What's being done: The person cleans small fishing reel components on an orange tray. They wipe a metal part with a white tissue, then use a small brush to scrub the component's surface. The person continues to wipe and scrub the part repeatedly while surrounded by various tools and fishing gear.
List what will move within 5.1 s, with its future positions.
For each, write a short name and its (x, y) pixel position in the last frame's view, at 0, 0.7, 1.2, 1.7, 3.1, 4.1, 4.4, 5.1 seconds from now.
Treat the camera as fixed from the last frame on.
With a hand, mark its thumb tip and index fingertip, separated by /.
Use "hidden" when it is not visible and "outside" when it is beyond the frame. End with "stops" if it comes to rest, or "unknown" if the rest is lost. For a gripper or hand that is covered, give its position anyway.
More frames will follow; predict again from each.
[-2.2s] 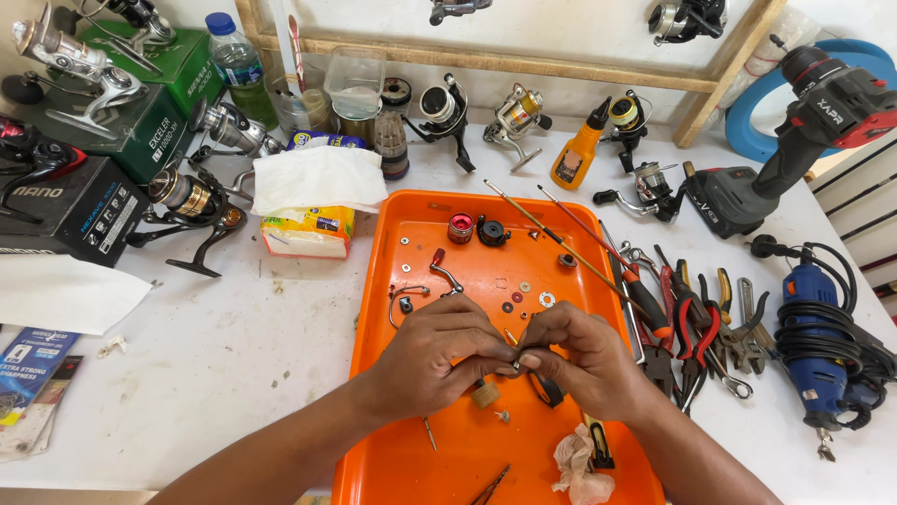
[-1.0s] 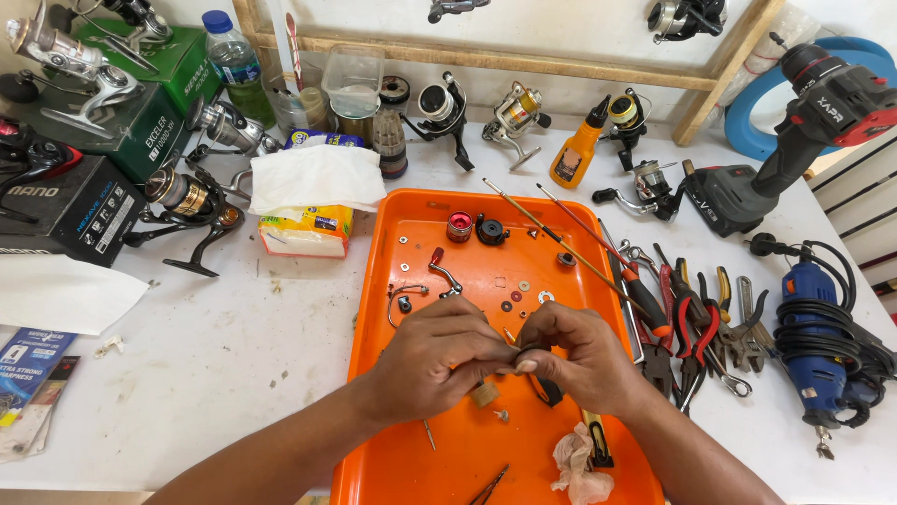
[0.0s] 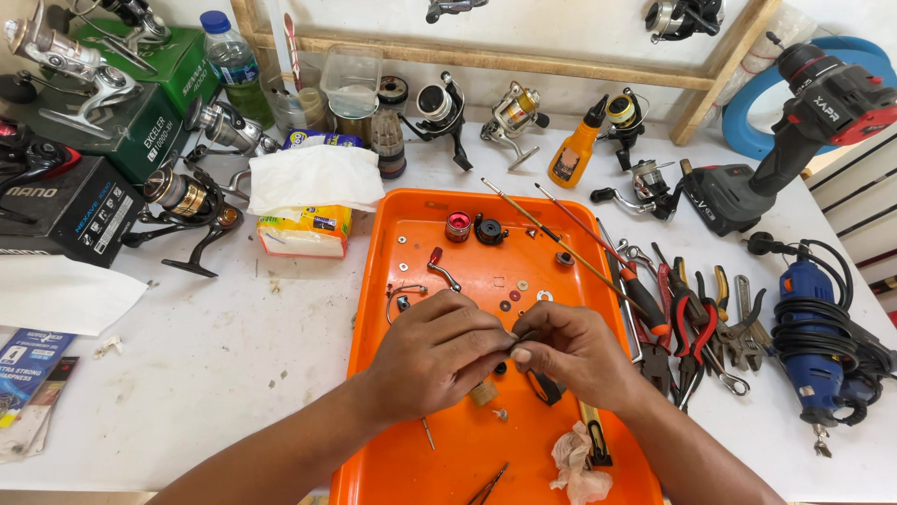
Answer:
small silver metal reel part: (512, 338) (510, 340) (508, 342) (512, 331) hidden (507, 351) (509, 347) (509, 358)
right hand: (516, 352)/(515, 343) (517, 350)/(517, 343) (528, 328)/(519, 327) (516, 342)/(511, 337) (518, 361)/(519, 355) (514, 348)/(525, 350) (516, 347)/(521, 357) (520, 356)/(519, 358)

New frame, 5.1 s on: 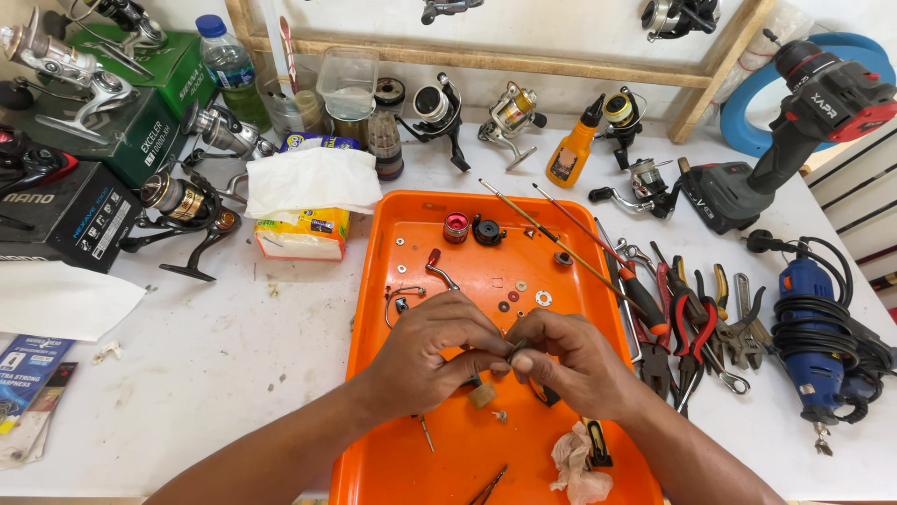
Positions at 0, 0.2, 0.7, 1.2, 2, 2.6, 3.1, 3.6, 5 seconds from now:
small folded piece of dark sandpaper: (517, 351) (517, 352) (517, 354) (517, 352) (518, 350) (536, 349) (529, 346) (520, 348) (517, 343)
right hand: (519, 357)/(518, 359) (518, 356)/(517, 361) (518, 361)/(518, 361) (519, 359)/(514, 358) (521, 353)/(510, 360) (541, 344)/(541, 357) (530, 349)/(539, 352) (518, 355)/(526, 344) (516, 348)/(518, 352)

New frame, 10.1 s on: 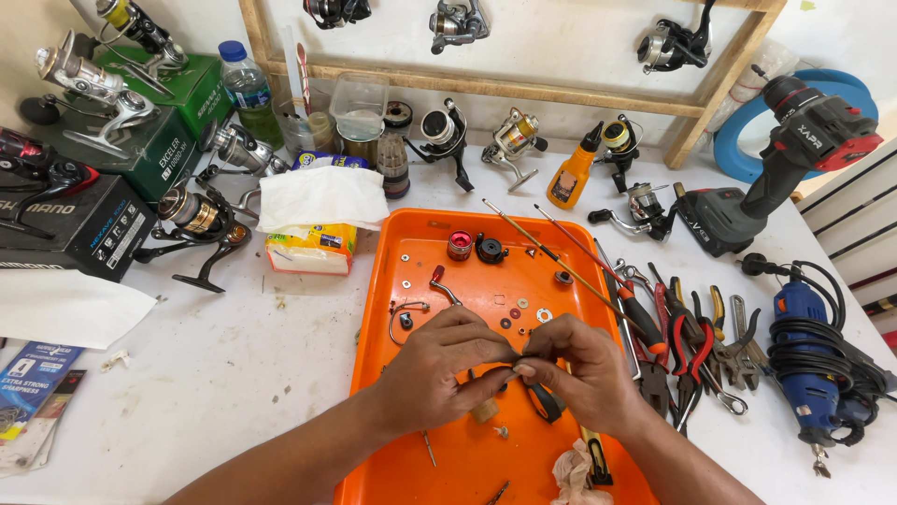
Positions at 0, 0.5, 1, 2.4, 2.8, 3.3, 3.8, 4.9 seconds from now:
small silver metal reel part: (513, 368) (511, 370) (515, 377) stops
small folded piece of dark sandpaper: (523, 361) (520, 362) (520, 369) (517, 380) stops
left hand: (515, 371)/(514, 361) (514, 375)/(511, 367) (518, 379)/(519, 372) (518, 390)/(513, 388) (520, 387)/(522, 376) (519, 390)/(514, 385) (520, 391)/(523, 381) (522, 387)/(514, 391)
right hand: (522, 367)/(533, 354) (517, 365)/(526, 349) (522, 375)/(521, 360) (521, 389)/(525, 370) (525, 380)/(525, 363) (515, 390)/(525, 369) stops

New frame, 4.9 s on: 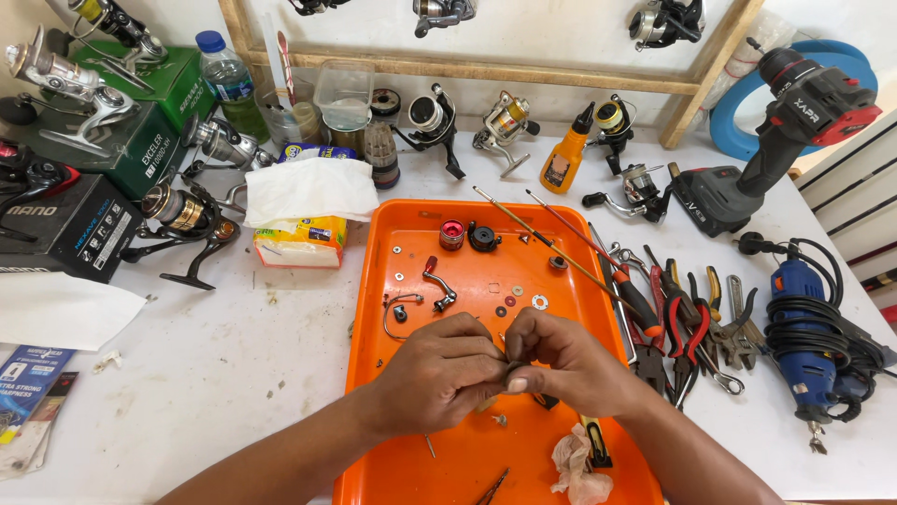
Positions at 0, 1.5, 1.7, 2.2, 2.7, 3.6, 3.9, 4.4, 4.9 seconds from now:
small silver metal reel part: (506, 373) (506, 377) (511, 373) (503, 350) (501, 340) (499, 343) (495, 335) (504, 347) (496, 358)
small folded piece of dark sandpaper: (512, 372) (513, 370) (518, 363) (516, 338) (510, 336) (521, 319) (515, 324) (517, 340) (507, 354)
left hand: (512, 378)/(504, 382) (510, 379)/(509, 381) (508, 372)/(510, 366) (502, 350)/(499, 342) (502, 339)/(492, 336) (500, 345)/(495, 339) (497, 338)/(492, 329) (504, 352)/(497, 341) (503, 359)/(502, 358)
right hand: (511, 381)/(517, 359) (517, 379)/(518, 359) (521, 371)/(520, 352) (519, 338)/(521, 339) (506, 343)/(507, 346) (521, 321)/(515, 323) (519, 323)/(505, 310) (520, 338)/(530, 336) (509, 356)/(517, 370)

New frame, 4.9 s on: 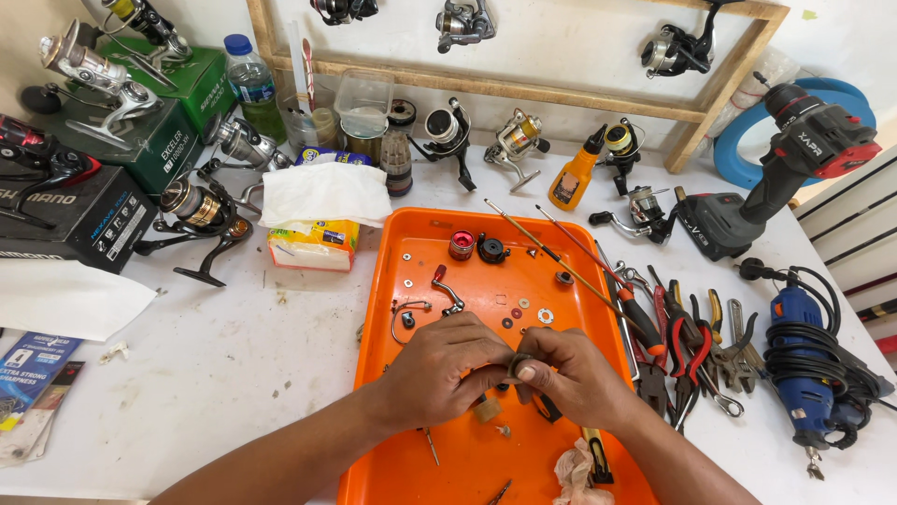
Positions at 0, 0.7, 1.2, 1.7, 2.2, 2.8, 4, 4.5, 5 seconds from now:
right hand: (520, 366)/(526, 381) (521, 359)/(533, 370) (531, 353)/(536, 361) (526, 355)/(538, 354) (523, 356)/(525, 371) (516, 354)/(531, 372) (521, 381)/(528, 381) stops

